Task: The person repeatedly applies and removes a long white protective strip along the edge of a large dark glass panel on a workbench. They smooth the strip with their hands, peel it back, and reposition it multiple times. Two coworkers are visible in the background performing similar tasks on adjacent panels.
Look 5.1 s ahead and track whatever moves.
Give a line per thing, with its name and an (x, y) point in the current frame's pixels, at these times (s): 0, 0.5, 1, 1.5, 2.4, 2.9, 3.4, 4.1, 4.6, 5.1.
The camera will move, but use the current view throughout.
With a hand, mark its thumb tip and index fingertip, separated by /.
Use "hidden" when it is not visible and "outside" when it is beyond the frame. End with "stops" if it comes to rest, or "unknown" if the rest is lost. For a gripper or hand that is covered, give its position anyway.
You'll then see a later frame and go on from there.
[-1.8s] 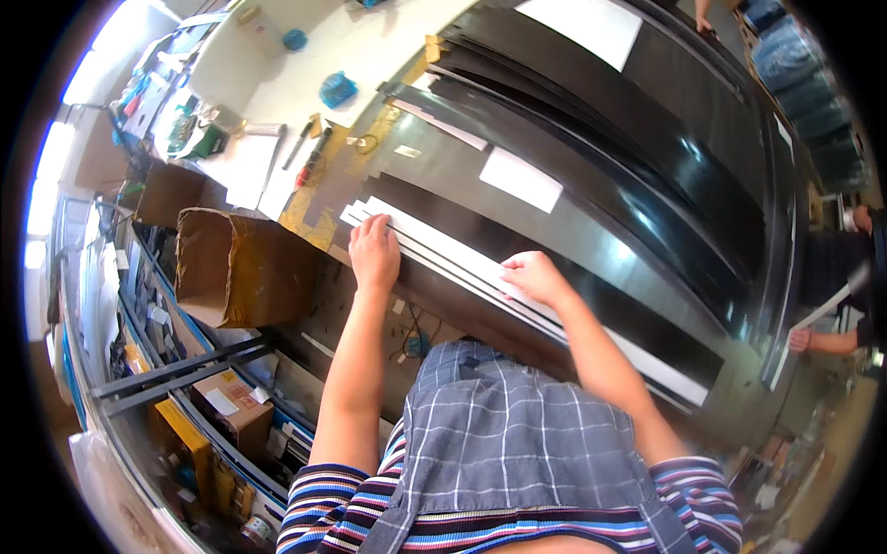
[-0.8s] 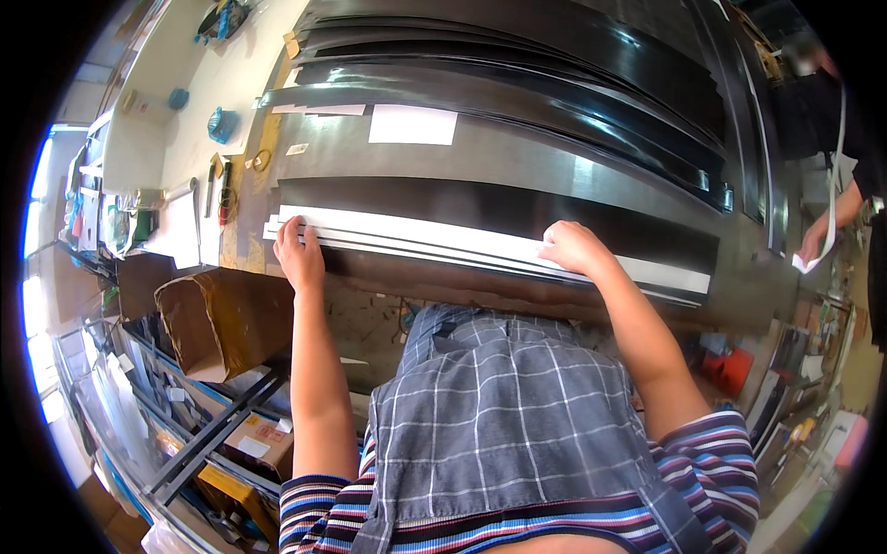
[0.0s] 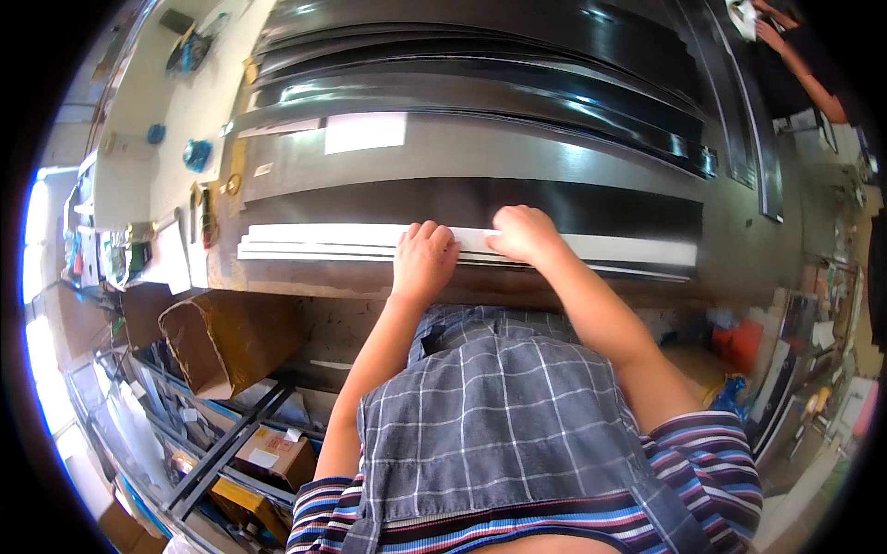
long white strip: (471, 241) (445, 252) (423, 258) (419, 256) (408, 256) (416, 263) (406, 270) (406, 270) (406, 270) hidden
wide glossy dark sheet: (478, 14) (478, 14) (478, 14) (478, 14) (478, 14) (478, 14) (478, 14) outside (407, 123) (419, 248)
left hand: (444, 243)/(435, 241) (400, 246)/(381, 248) (473, 260)/(462, 260) (486, 264)/(461, 267) (465, 267)/(448, 268) (418, 230)/(407, 195) (416, 241)/(403, 206) (464, 195)/(447, 164) (299, 154)/(319, 135) (325, 256)/(302, 260)
right hand: (496, 241)/(504, 237) (592, 263)/(608, 262) (571, 265)/(588, 264) (598, 268)/(613, 269) (594, 266)/(603, 266) (589, 274)/(591, 280) (613, 147)/(610, 163) (597, 49)/(596, 44) (690, 203)/(681, 178) (643, 242)/(649, 246)

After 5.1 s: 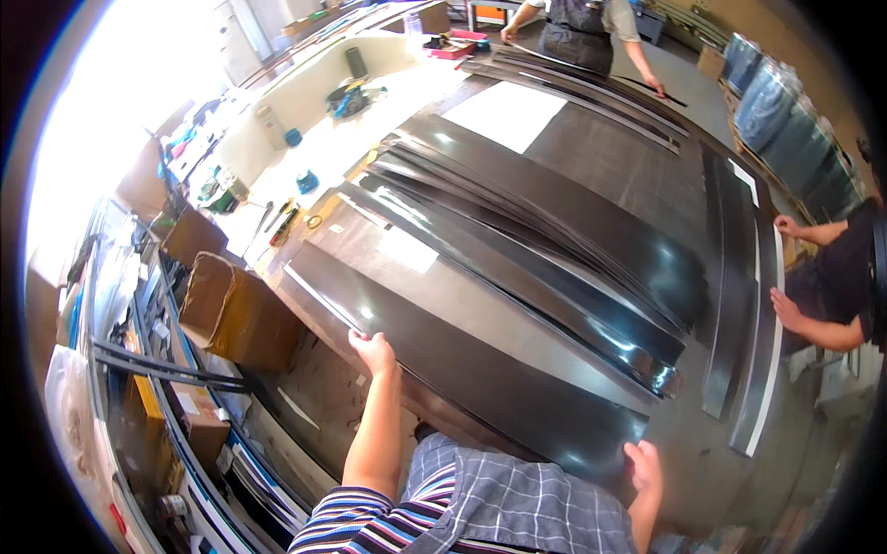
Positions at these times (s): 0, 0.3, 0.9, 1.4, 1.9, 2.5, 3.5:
wide glossy dark sheet: (464, 371) (523, 392) (546, 393) stops
long white strip: hidden hidden hidden (565, 309) (561, 305) (511, 360) (539, 425)
left hand: (379, 333)/(359, 323) (442, 356)/(427, 329) (569, 366)/(577, 339) (584, 364)/(588, 342) (589, 369)/(588, 351) (550, 364)/(558, 358) (423, 313)/(432, 299)
right hand: (625, 446)/(628, 452) (642, 448)/(647, 455) (683, 375)/(674, 370) (660, 384)/(676, 369) (663, 387)/(663, 375) (622, 456)/(625, 436) (677, 500)/(679, 493)

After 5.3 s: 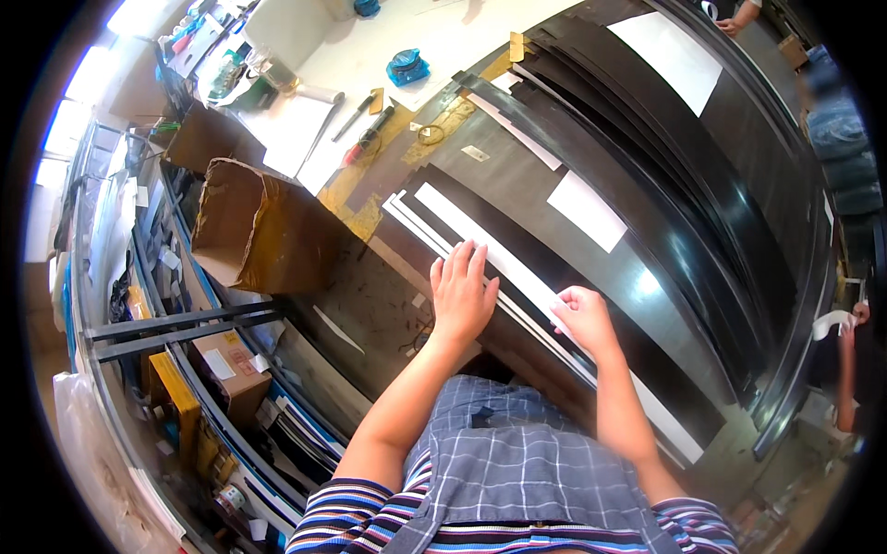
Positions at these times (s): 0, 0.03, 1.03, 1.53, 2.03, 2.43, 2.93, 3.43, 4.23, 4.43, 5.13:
long white strip: (547, 302) (545, 299) (546, 304) (546, 304) (552, 324) (558, 338) (558, 336) (560, 338) (561, 340) (568, 345) (579, 349)
left hand: (492, 282)/(482, 247) (494, 282)/(484, 246) (477, 263)/(461, 230) (447, 235)/(437, 213) (431, 228)/(426, 213) (425, 223)/(421, 209) (428, 219)/(418, 206) (431, 221)/(414, 203) (567, 334)/(562, 331) (573, 340)/(565, 335) (592, 364)/(587, 358)
right hand: (552, 304)/(554, 306) (550, 303)/(553, 306) (549, 306)/(551, 309) (547, 307)/(549, 307) (619, 383)/(627, 391) (619, 385)/(626, 391) (614, 381)/(621, 387) (612, 377)/(619, 384) (589, 354)/(591, 354) (608, 387)/(610, 382) (656, 420)/(662, 425)

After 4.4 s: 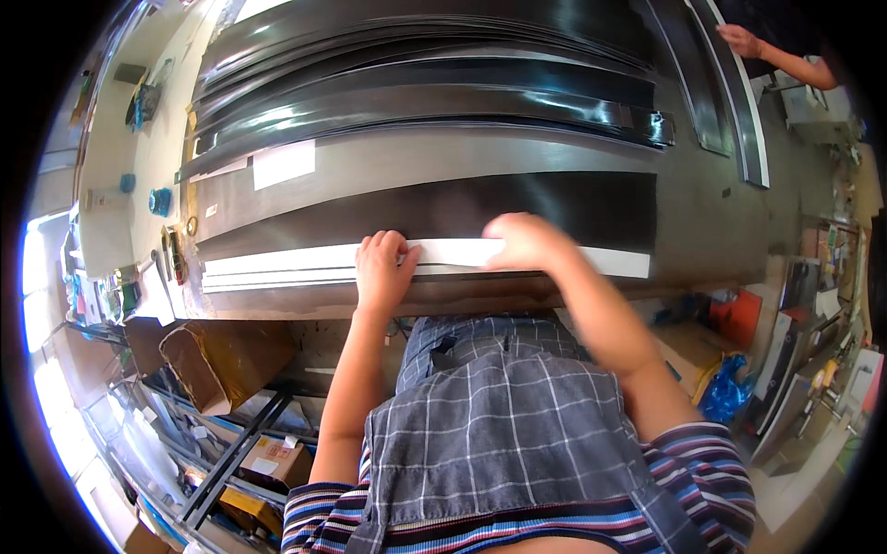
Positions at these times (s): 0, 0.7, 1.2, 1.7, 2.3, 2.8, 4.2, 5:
wide glossy dark sheet: (416, 11) (416, 11) (416, 11) (416, 11) (416, 11) outside (418, 185) (418, 185)
long white strip: hidden hidden hidden hidden hidden hidden (476, 107) (465, 179)
left hand: (415, 249)/(400, 253) (459, 252)/(444, 252) (516, 251)/(490, 253) (510, 259)/(489, 257) (518, 242)/(515, 239) (513, 193)/(508, 191) (435, 247)/(397, 220) (443, 161)/(471, 141)
right hand: (492, 262)/(497, 252) (604, 246)/(619, 244) (598, 248)/(609, 245) (623, 254)/(644, 258) (648, 36)/(634, 37) (633, 11)/(635, 10) (643, 116)/(630, 113) (635, 241)/(630, 218)

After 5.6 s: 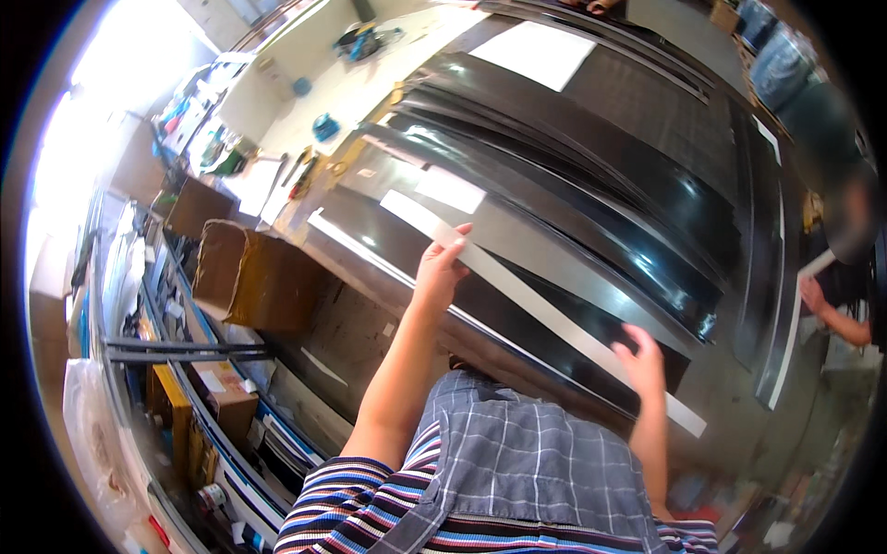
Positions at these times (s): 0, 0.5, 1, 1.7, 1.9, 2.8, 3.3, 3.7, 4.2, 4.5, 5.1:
long white strip: (527, 298) (500, 290) (476, 289) (475, 292) (475, 292) (493, 312) (495, 317) stops
left hand: (458, 241)/(464, 227) (391, 262)/(380, 249) (400, 270)/(387, 248) (393, 263)/(380, 236) (380, 251)/(370, 231) (356, 237)/(354, 226) (354, 235)/(351, 225) (463, 283)/(464, 275) (510, 316)/(494, 307) (501, 311)/(484, 301) (589, 368)/(575, 353)
right hand: (618, 350)/(629, 330) (501, 294)/(504, 293) (468, 286)/(473, 289) (467, 287)/(473, 288) (468, 287)/(474, 289) (565, 352)/(578, 357) (558, 348)/(572, 355) (550, 340)/(561, 342) (623, 384)/(632, 387) (633, 388)/(643, 394) (633, 391)/(640, 393)

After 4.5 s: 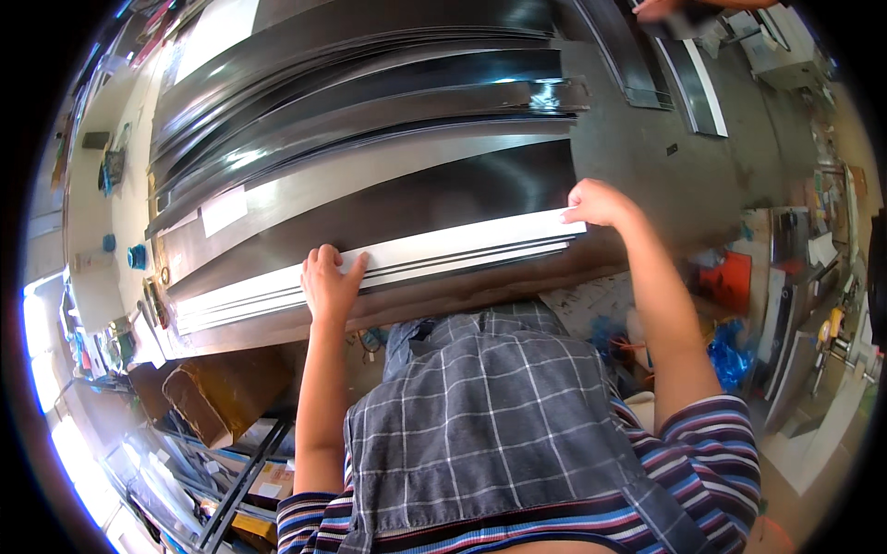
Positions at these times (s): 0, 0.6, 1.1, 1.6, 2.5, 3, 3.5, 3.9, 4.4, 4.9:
long white strip: (377, 256) (377, 256) (386, 258) (370, 277) (370, 277) hidden hidden hidden hidden hidden
wide glossy dark sheet: (346, 25) (346, 25) (346, 25) (346, 25) (396, 34) (382, 231) (369, 239) stops
long white strip: hidden hidden hidden hidden hidden hidden (391, 117) (371, 120) (366, 216) (383, 242)
left hand: (362, 259)/(338, 265) (491, 240)/(462, 238) (508, 244)/(476, 243) (470, 253)/(457, 249) (373, 128)/(379, 126) (282, 268)/(269, 278) (341, 253)/(328, 235) (437, 216)/(436, 203) (320, 203)/(344, 172) (239, 253)/(242, 236)
right hand: (564, 219)/(582, 217) (564, 225)/(576, 220) (607, 232)/(625, 229) (569, 62)/(559, 69) (659, 33)/(637, 19) (624, 210)/(620, 202) (583, 149)/(581, 147) (539, 95)/(546, 89) (618, 229)/(598, 212) (537, 191)/(537, 168)

